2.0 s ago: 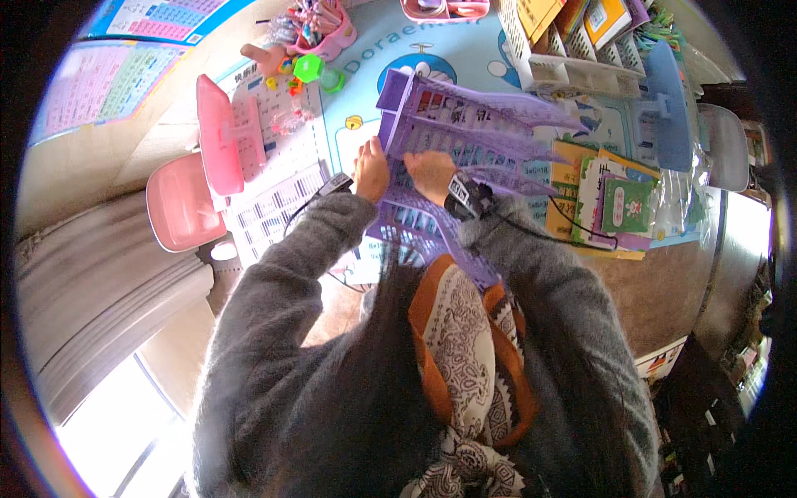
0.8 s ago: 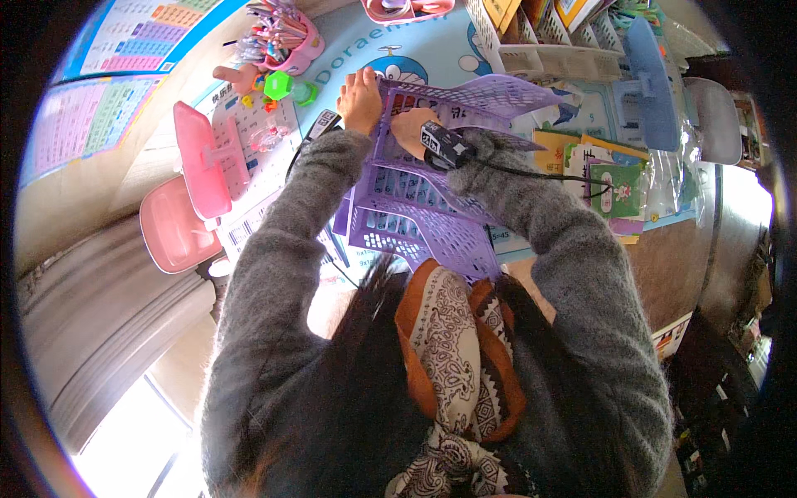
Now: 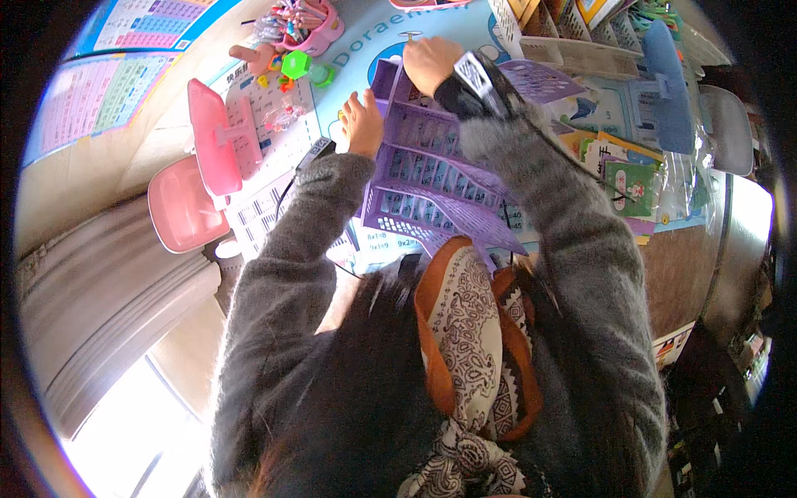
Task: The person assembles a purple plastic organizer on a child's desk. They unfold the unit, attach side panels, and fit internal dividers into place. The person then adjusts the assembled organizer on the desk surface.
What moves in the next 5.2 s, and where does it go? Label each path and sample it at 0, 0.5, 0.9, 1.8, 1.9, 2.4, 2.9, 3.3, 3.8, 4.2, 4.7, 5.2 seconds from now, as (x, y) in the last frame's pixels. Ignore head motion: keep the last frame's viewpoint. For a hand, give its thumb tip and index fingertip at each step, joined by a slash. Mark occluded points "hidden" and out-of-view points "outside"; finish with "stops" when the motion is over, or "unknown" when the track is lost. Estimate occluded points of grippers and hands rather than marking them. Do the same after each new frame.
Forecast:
purple file organizer with dividers: (442, 162) (443, 165) (447, 159) (457, 153) (461, 155) (471, 141) (463, 205) (437, 225) (423, 214) (429, 195) (427, 184) (403, 168)
flat purple slotted panel: (268, 212) (268, 212) (268, 212) (268, 212) (268, 212) (268, 212) (268, 212) (268, 212) (268, 212) (268, 212) (268, 212) (309, 229)
left hand: (372, 100)/(357, 92) (368, 152)/(363, 145) (365, 135)/(368, 143) (363, 169)/(362, 167) (369, 170)/(366, 162) (375, 175)/(373, 158) (363, 198)/(341, 138) (395, 210)/(311, 150) (306, 151)/(314, 100) (267, 197)/(297, 147) (350, 235)/(336, 224) (315, 266)/(311, 267)
right hand: (409, 64)/(416, 64) (379, 65)/(400, 63) (389, 62)/(404, 55) (360, 117)/(364, 84) (357, 119)/(369, 85) (561, 219)/(556, 188) (572, 181)/(576, 145) (599, 180)/(602, 147) (588, 165)/(585, 135) (559, 149)/(550, 128) (511, 158)/(502, 149) (545, 112)/(536, 94)

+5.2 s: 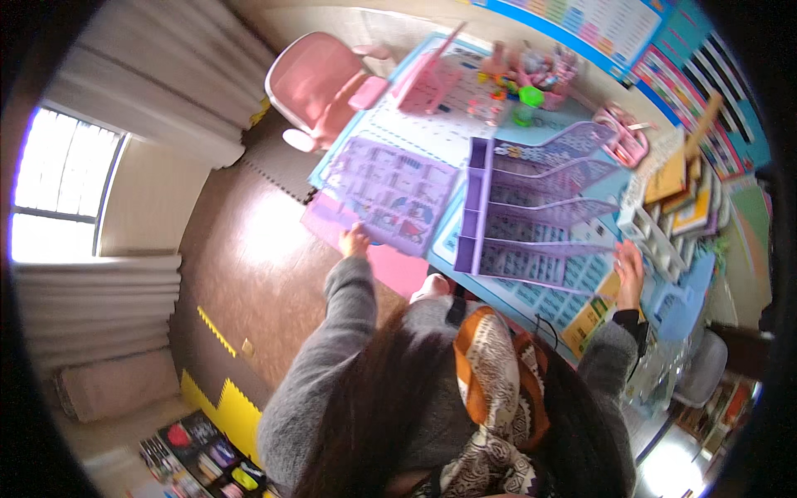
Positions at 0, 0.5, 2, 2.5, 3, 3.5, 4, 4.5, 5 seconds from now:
purple file organizer with dividers: (529, 212) (529, 212) (529, 212) (528, 202) (491, 183) (500, 209) stops
flat purple slotted panel: (389, 193) (410, 103) (682, 368) (706, 298) (682, 283) (582, 231) (623, 265) (596, 294) (562, 247)
left hand: (357, 223)/(351, 221) (333, 163)/(333, 146) (336, 35)/(334, 1) (496, 284)/(506, 272) (416, 211)/(427, 204) (558, 266)/(564, 247) (560, 262)/(576, 252) (515, 306)/(526, 289) (487, 313)/(490, 300)
right hand: (626, 254)/(626, 242) (617, 257)/(613, 231) (626, 453)/(632, 443) (728, 373)/(731, 361) (715, 342)/(715, 331) (536, 303)/(549, 289) (704, 312)/(715, 298) (648, 242)/(644, 233) (606, 228)/(611, 211)

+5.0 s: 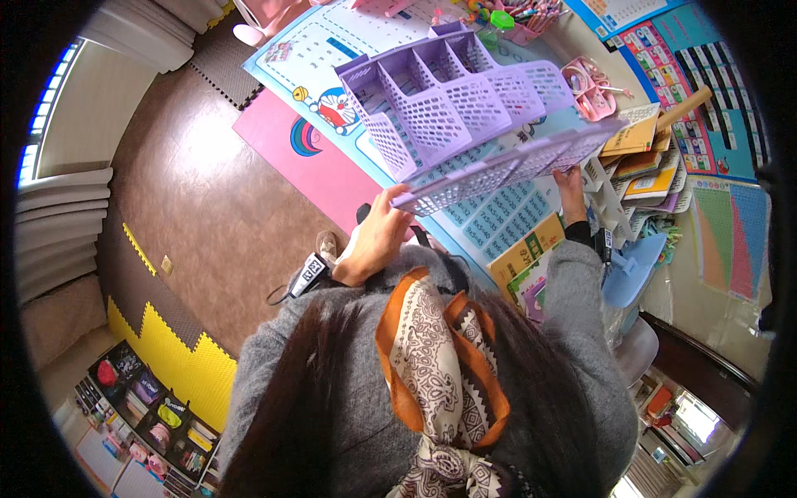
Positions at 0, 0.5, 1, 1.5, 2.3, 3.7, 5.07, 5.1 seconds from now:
purple file organizer with dividers: (442, 102) (442, 102) (442, 102) (442, 102) (438, 107) (490, 180) stops
flat purple slotted panel: (504, 168) (464, 185) (475, 181) (532, 259) (532, 203) (560, 337) (671, 135) (668, 134)
left hand: (408, 218)/(413, 203) (375, 209)/(370, 183) (371, 228)/(370, 212) (382, 197)/(386, 178) (372, 151)/(377, 140) (567, 157)/(591, 134) (566, 56)/(568, 66) (562, 59)/(566, 69)
right hand: (556, 166)/(563, 153) (531, 157)/(527, 145) (545, 177)/(546, 170) (586, 169)/(587, 147) (581, 167)/(573, 157) (478, 350)/(495, 344) (667, 216)/(669, 209) (664, 214)/(666, 207)

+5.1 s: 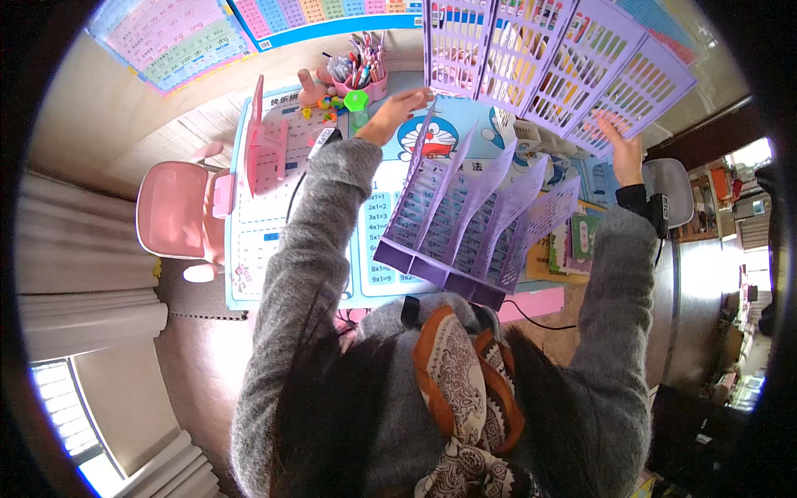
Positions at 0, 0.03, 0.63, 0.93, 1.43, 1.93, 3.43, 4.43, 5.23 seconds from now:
purple file organizer with dividers: (467, 222) (467, 222) (466, 218) (463, 218) (461, 210) (464, 203) (461, 210) stops
flat purple slotted panel: (548, 56) (545, 57) (544, 74) (548, 77) (553, 71) (554, 64) (550, 69) (558, 74) (540, 74)
left hand: (425, 87)/(432, 87) (424, 91)/(433, 90) (429, 103)/(440, 98) (429, 103)/(439, 97) (430, 103)/(441, 97) (417, 75)/(407, 60) (431, 92)/(436, 89) (438, 94)/(444, 93) (430, 111)/(434, 101)
right hand: (604, 120)/(599, 111) (600, 120)/(596, 111) (599, 132)/(594, 127) (603, 134)/(597, 128) (604, 136)/(599, 131) (606, 127)/(603, 122) (586, 140)/(579, 136) (596, 152)/(590, 146) (584, 144)/(577, 143)

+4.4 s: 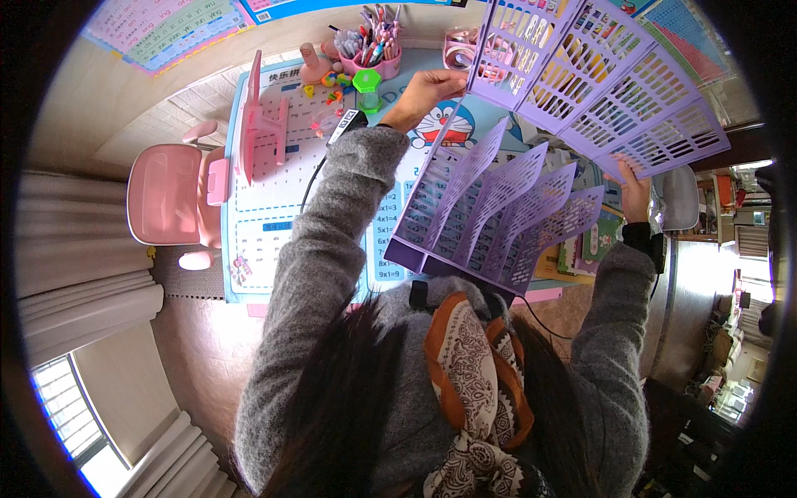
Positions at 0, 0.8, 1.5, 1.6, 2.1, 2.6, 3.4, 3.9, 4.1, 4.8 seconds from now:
purple file organizer with dividers: (486, 214) (480, 213) (497, 212) (498, 212) (498, 211) (499, 212) (499, 208) (494, 211) (492, 213) (496, 202)
flat purple slotted panel: (595, 77) (577, 74) (572, 76) (574, 76) (574, 76) (576, 76) (564, 80) (561, 83) (563, 86) (560, 92)
left hand: (463, 82)/(468, 80) (452, 99)/(456, 88) (487, 137)/(481, 121) (485, 135)/(480, 120) (486, 137)/(483, 122) (487, 137)/(484, 123) (533, 162)/(525, 139) (524, 157)/(525, 137) (523, 156)/(525, 137) (582, 200)/(559, 188)
right hand: (621, 162)/(615, 155) (611, 153)/(603, 150) (607, 148)/(600, 146) (608, 148)/(600, 145) (609, 150)/(601, 149) (612, 151)/(605, 151) (602, 153)/(597, 152) (601, 154)/(596, 153) (598, 155)/(592, 155) (599, 160)/(593, 160)

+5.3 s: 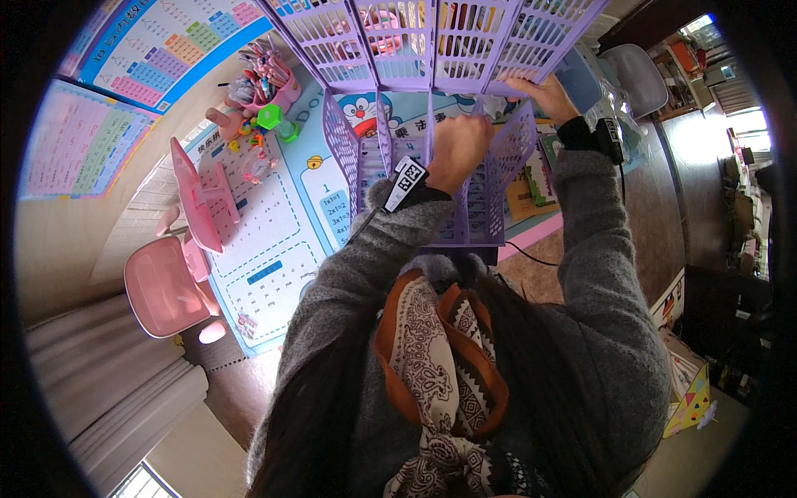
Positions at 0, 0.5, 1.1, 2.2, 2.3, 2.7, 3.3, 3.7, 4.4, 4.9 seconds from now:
flat purple slotted panel: (433, 35) (436, 37) (429, 38) (428, 43) (430, 42) (446, 44) (441, 55) (439, 66) (440, 70) (441, 84)
left hand: (488, 122)/(477, 132) (528, 136)/(506, 132) (524, 139)/(517, 139) (523, 133)/(513, 137) (529, 135)/(519, 136) (314, 50)/(305, 35) (333, 79)/(339, 80) (329, 80)/(337, 76) (311, 24)/(331, 29) (330, 31)/(351, 45)
right hand: (512, 79)/(502, 78) (515, 85)/(506, 81) (508, 84)/(501, 84) (504, 88)/(496, 84) (504, 90)/(494, 84) (510, 97)/(502, 91) (528, 82)/(519, 89) (528, 81)/(511, 74) (561, 32)/(549, 37) (555, 54)/(541, 61)

